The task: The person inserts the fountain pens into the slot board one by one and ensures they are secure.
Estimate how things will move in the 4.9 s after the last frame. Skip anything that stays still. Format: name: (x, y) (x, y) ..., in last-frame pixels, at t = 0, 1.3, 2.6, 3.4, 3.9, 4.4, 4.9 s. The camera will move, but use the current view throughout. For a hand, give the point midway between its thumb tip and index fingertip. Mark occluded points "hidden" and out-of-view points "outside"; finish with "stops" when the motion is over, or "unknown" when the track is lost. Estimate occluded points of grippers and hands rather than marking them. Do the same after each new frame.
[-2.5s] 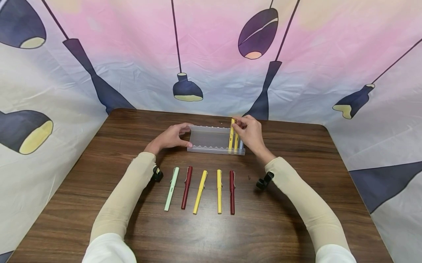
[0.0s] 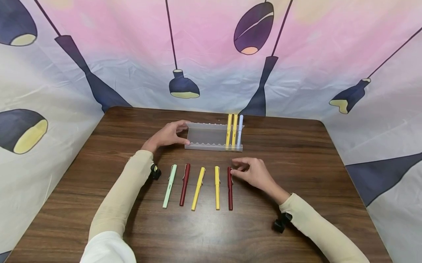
dark red fountain pen: (230, 188) (230, 188) (233, 187) (235, 168) (234, 156) (234, 142) (231, 133)
right hand: (226, 167) (221, 172) (223, 170) (227, 149) (228, 137) (228, 126) (225, 118)

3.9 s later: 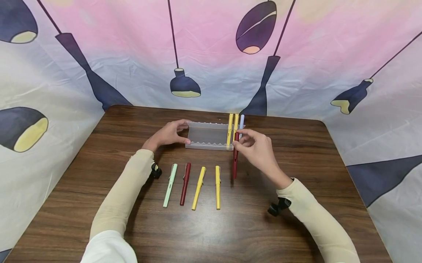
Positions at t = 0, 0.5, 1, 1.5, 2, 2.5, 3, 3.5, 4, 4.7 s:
dark red fountain pen: (235, 156) (235, 142) (232, 132) (229, 128) (226, 127) (225, 129) stops
right hand: (230, 137) (230, 126) (227, 118) (224, 114) (220, 114) (219, 118) stops

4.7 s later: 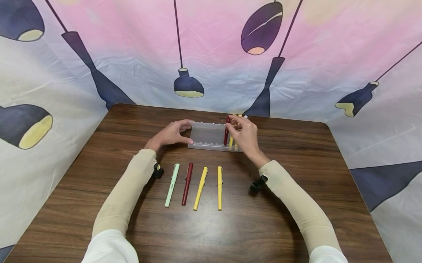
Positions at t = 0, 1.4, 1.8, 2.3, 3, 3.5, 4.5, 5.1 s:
right hand: (222, 119) (223, 117) (224, 123) (222, 138) (215, 160) (213, 170) stops

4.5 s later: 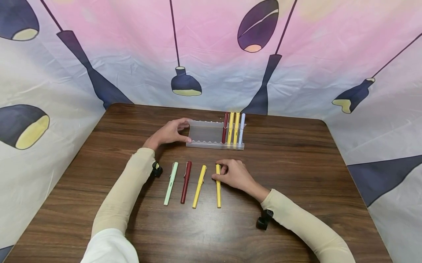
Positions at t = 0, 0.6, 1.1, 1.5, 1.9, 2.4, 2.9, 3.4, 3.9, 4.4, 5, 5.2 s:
yellow fountain pen: (218, 186) (219, 186) (219, 184) (219, 183) (219, 182) (219, 181) (219, 181) (219, 179) (223, 164) (223, 146) (223, 134) (222, 130)
right hand: (209, 170) (209, 170) (210, 168) (210, 166) (209, 166) (210, 165) (209, 165) (210, 162) (213, 148) (216, 128) (218, 117) (217, 115)

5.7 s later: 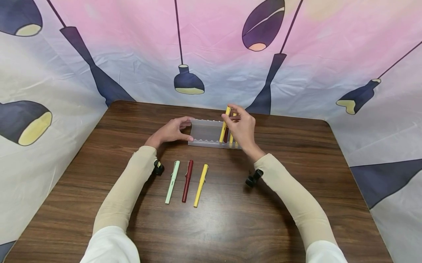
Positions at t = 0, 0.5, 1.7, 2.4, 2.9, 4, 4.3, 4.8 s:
right hand: (219, 109) (218, 111) (217, 117) (217, 115) (217, 114) (215, 125) (212, 136) (206, 152)

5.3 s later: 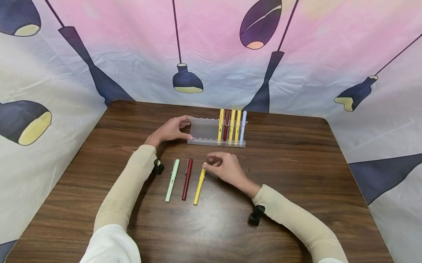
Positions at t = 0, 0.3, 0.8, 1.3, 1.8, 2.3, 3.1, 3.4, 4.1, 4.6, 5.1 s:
yellow fountain pen: (200, 184) (200, 184) (200, 184) (200, 183) (201, 184) (201, 183) (200, 182) (200, 182) (201, 179) (204, 172) (210, 156)
right hand: (199, 162) (197, 166) (196, 168) (196, 168) (195, 169) (195, 168) (193, 167) (193, 166) (194, 162) (197, 154) (202, 137)

